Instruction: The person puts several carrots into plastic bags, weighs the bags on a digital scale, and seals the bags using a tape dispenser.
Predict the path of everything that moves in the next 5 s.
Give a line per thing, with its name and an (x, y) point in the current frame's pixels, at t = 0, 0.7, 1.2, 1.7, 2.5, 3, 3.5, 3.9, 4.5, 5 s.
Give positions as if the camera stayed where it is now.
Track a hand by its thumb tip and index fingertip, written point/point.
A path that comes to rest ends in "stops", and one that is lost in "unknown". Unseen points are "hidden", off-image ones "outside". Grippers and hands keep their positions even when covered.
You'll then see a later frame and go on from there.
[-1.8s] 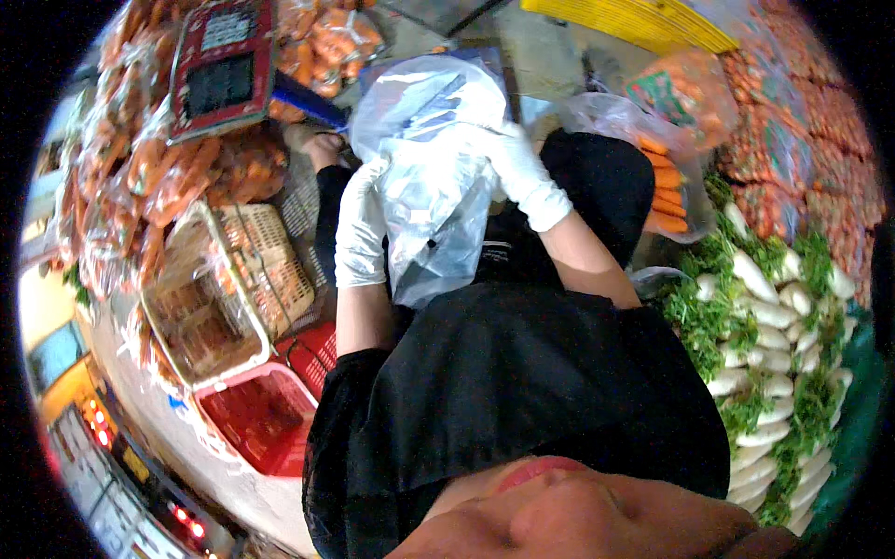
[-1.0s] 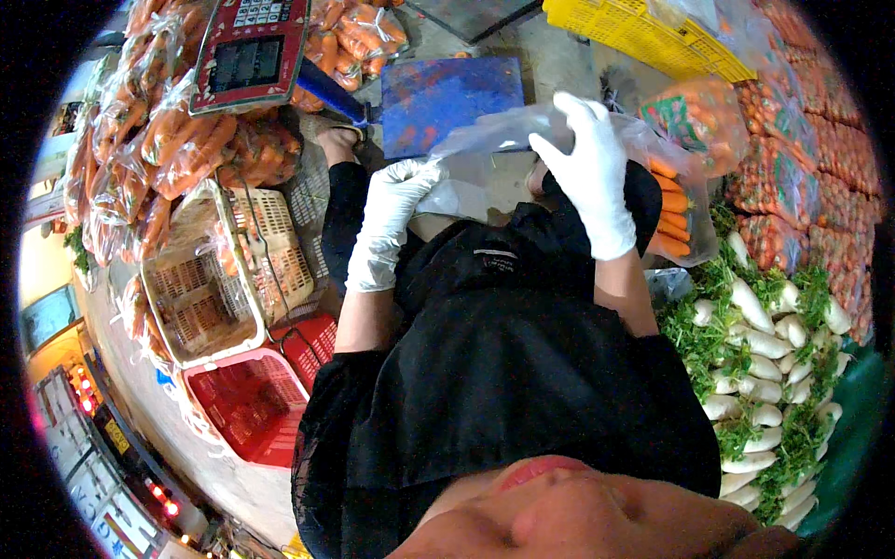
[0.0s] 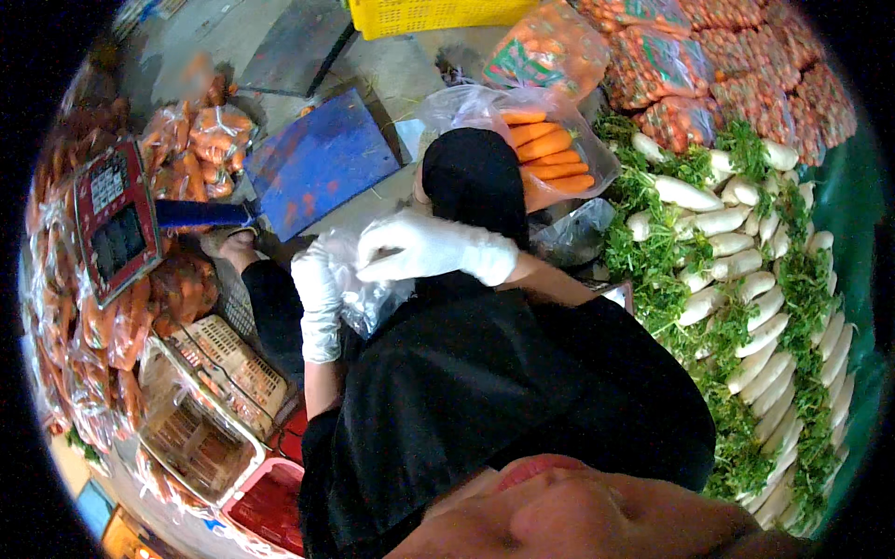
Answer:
clear plastic bag: (364, 277) (359, 269) (365, 269) (367, 268) (365, 247) (372, 240) (376, 240) (388, 232) (345, 243) (301, 195)
handful of carrots: hidden (546, 164) (550, 170) (545, 166) (553, 170) (562, 179) (569, 186) (561, 188) (560, 156) (359, 254)
left hand: (348, 246)/(335, 240) (349, 274)/(339, 267) (351, 273)/(339, 270) (357, 273)/(345, 268) (369, 274)/(346, 269) (367, 259)/(351, 253) (374, 261)/(355, 255) (389, 261)/(369, 252) (313, 238)/(306, 238) (257, 199)/(250, 200)
right hand: (371, 273)/(369, 263) (552, 166)/(561, 147) (556, 188)/(542, 161) (556, 183)/(557, 165) (539, 174)/(539, 167) (546, 172)/(550, 167) (545, 169)/(546, 172) (543, 156)/(531, 169) (585, 161)/(560, 151) (383, 263)/(357, 262)

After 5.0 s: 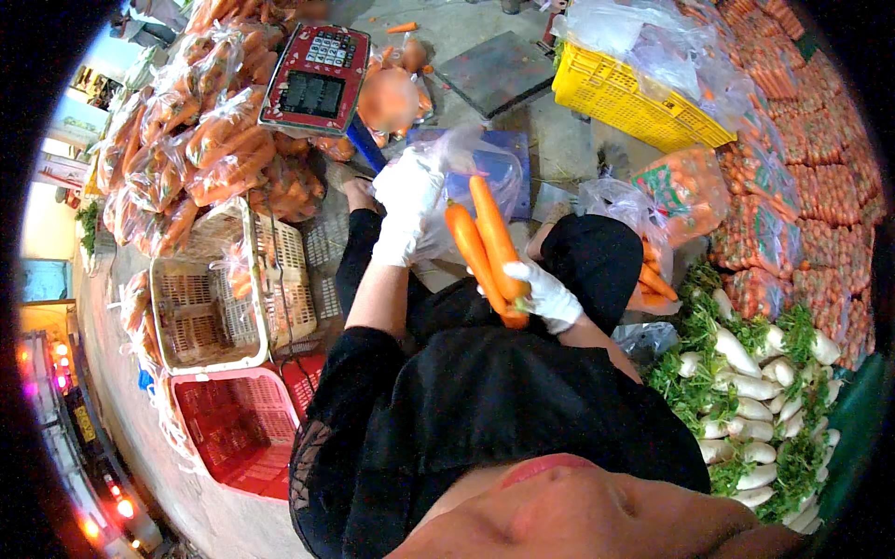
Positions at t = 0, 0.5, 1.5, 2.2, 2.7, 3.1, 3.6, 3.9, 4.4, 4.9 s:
clear plastic bag: (468, 182) (536, 185) (509, 196) (487, 166) stops
handful of carrots: (488, 252) (540, 168) (513, 174) (482, 174) stops
left hand: (436, 159)/(426, 157) (467, 291)/(437, 242) (431, 221)/(446, 231) (432, 181)/(446, 178) (432, 185)/(445, 185) (440, 192)/(450, 190) (433, 197)/(443, 197) (429, 201)/(440, 202) (438, 201)/(446, 200) (438, 205)/(445, 205)
right hand: (514, 265)/(481, 257) (530, 186)/(527, 178) (508, 160)/(507, 163) (637, 240)/(642, 233) (625, 277)/(635, 251) (627, 279)/(631, 227) (630, 290)/(638, 239) (628, 290)/(637, 256) (624, 289)/(630, 268) (619, 284)/(621, 262)

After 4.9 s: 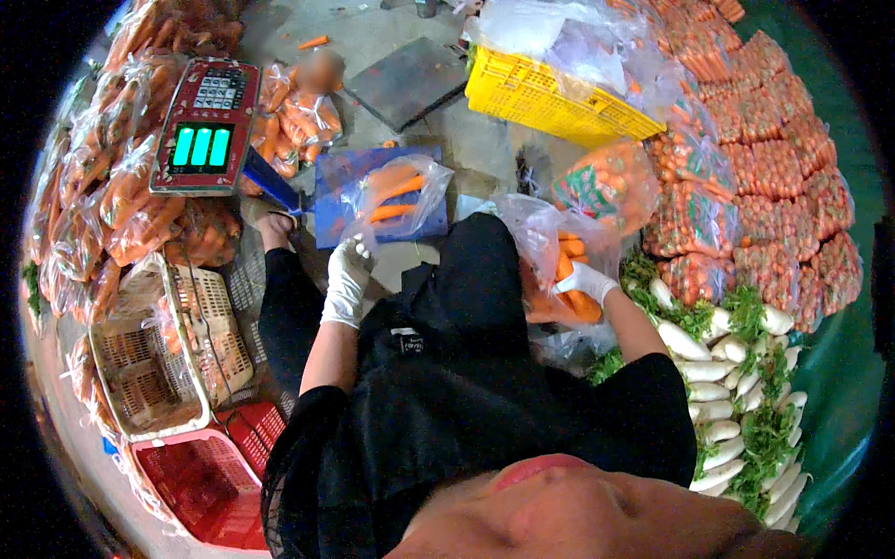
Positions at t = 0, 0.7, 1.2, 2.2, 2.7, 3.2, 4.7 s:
handful of carrots: (573, 284) (578, 283) (472, 243) (394, 179) stops
handful of carrots: hidden hidden hidden (577, 289) (572, 288) (571, 271) (617, 260)
left hand: (351, 238)/(358, 236) (346, 233)/(355, 231) (345, 210)/(356, 199) (339, 194)/(345, 184) (335, 198)/(338, 189) (347, 202)/(353, 194) (342, 197)/(356, 192)
right hand: (549, 292)/(549, 268) (579, 286)/(570, 280) (497, 234)/(452, 230) (576, 309)/(584, 284) (577, 311)/(579, 290) (579, 296)/(576, 284) (622, 281)/(636, 268)

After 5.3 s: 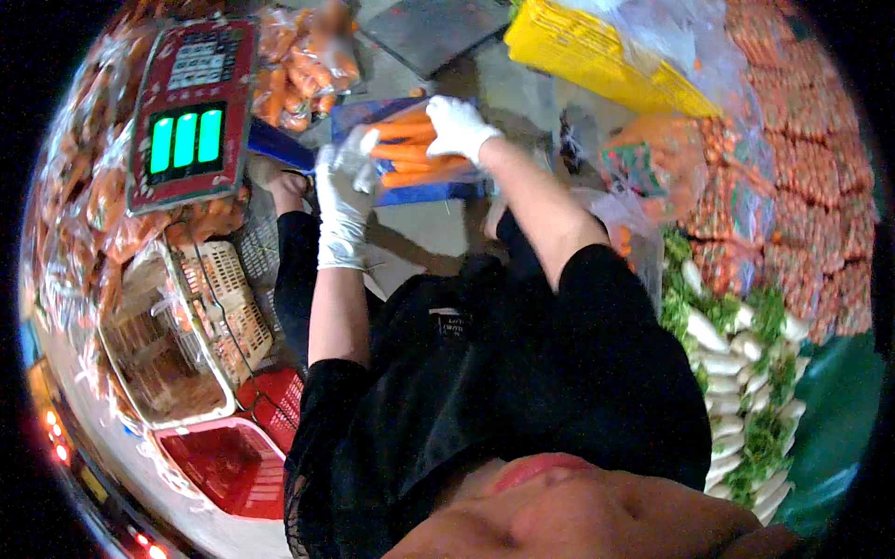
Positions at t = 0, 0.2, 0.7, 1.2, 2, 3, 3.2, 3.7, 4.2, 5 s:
handful of carrots: (420, 154) (427, 171) (427, 171) (427, 171) (427, 171) (427, 171) hidden hidden hidden hidden
large bunch of carrots: hidden hidden (601, 262) (587, 251) (576, 260) (610, 214) (451, 206) (419, 203) (404, 165) hidden
left hand: (331, 145)/(363, 131) (344, 144)/(355, 131) (454, 135)/(435, 120) (603, 233)/(600, 217) (599, 243)/(587, 225) (629, 250)/(617, 153) (485, 211)/(449, 174) (446, 193)/(426, 177) (359, 217)/(351, 214) (341, 151)/(339, 153)
right hand: (435, 148)/(441, 121) (545, 135)/(542, 126) (611, 266)/(604, 273) (606, 256)/(610, 272) (603, 258)/(596, 254) (652, 229)/(625, 194) (502, 189)/(468, 175) (461, 178)/(427, 173) (439, 138)/(421, 142) (475, 99)/(478, 100)

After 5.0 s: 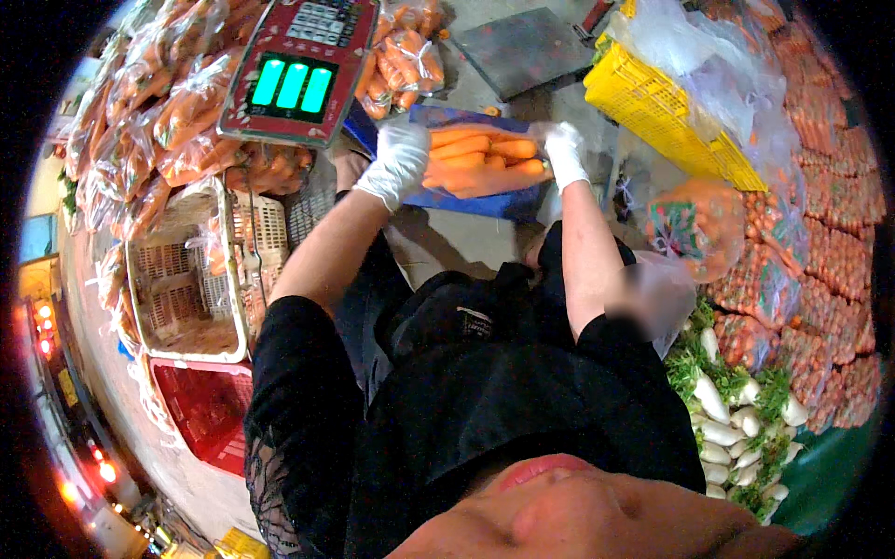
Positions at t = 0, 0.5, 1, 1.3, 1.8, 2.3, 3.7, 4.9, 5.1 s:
clear plastic bag: (482, 161) (476, 173) (474, 173) (484, 175) (465, 427) (456, 374) (521, 433) (239, 547) (172, 386)
left hand: (417, 146)/(415, 148) (441, 179)/(440, 172) (457, 180)/(413, 178) (457, 163)/(461, 172) (602, 426)/(608, 437) (556, 447)/(585, 441) (450, 305)/(517, 322) (85, 340)/(106, 346) (57, 292)/(64, 301)
right hand: (547, 131)/(550, 132) (503, 163)/(509, 164) (519, 173)/(559, 166) (521, 150)/(518, 151) (634, 352)/(605, 248) (630, 320)/(550, 313) (543, 373)/(499, 349) (535, 350)/(509, 297) (610, 268)/(583, 256)

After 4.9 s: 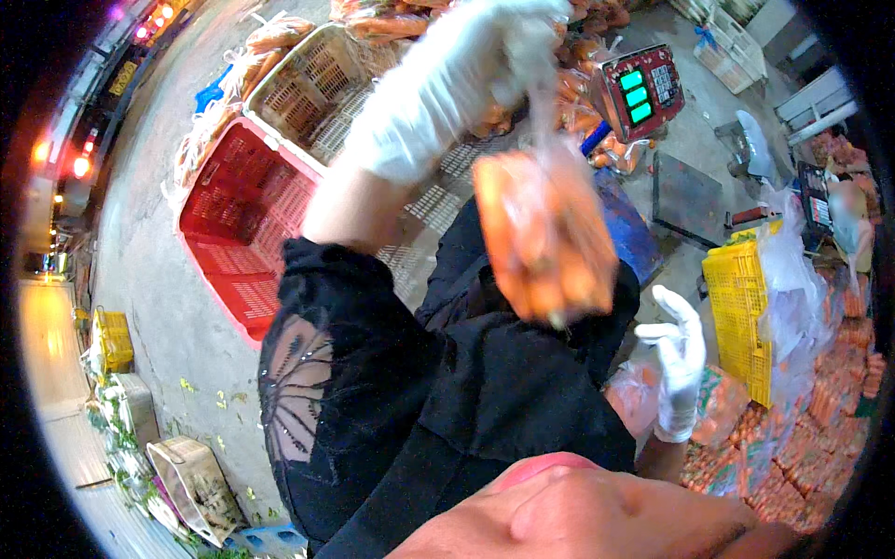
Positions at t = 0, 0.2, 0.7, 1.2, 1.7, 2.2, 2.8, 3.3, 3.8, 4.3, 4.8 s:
clear plastic bag: (545, 231) (423, 108) (400, 127) (418, 151) (418, 151) (418, 151) (418, 151) (418, 151) (418, 151) hidden hidden
clear plastic bag: hidden hidden hidden hidden (525, 488) (609, 410) (605, 254) (589, 280) (622, 297) (657, 350) (608, 376)
large open plastic sack of carrots: (633, 398) (633, 398) (633, 398) (633, 398) (633, 398) (633, 398) (633, 398) (633, 398) (633, 398) (622, 407) (605, 404)
left hand: (543, 6)/(544, 31) outside (363, 140)/(361, 154) (455, 156)/(446, 153) (607, 225)/(608, 222) (622, 385)/(627, 383) (585, 189)/(592, 192) (589, 254)/(585, 255) (628, 258)/(663, 259) (641, 401)/(647, 405) (643, 399)/(647, 391)
right hand: (659, 342)/(666, 300) (695, 341)/(684, 326) (650, 381)/(646, 368) (570, 504)/(563, 512) (532, 485)/(527, 491) (645, 362)/(642, 363) (640, 317)/(630, 298) (649, 282)/(642, 289) (640, 323)/(641, 328) (631, 382)/(624, 380) (599, 425)/(596, 427)

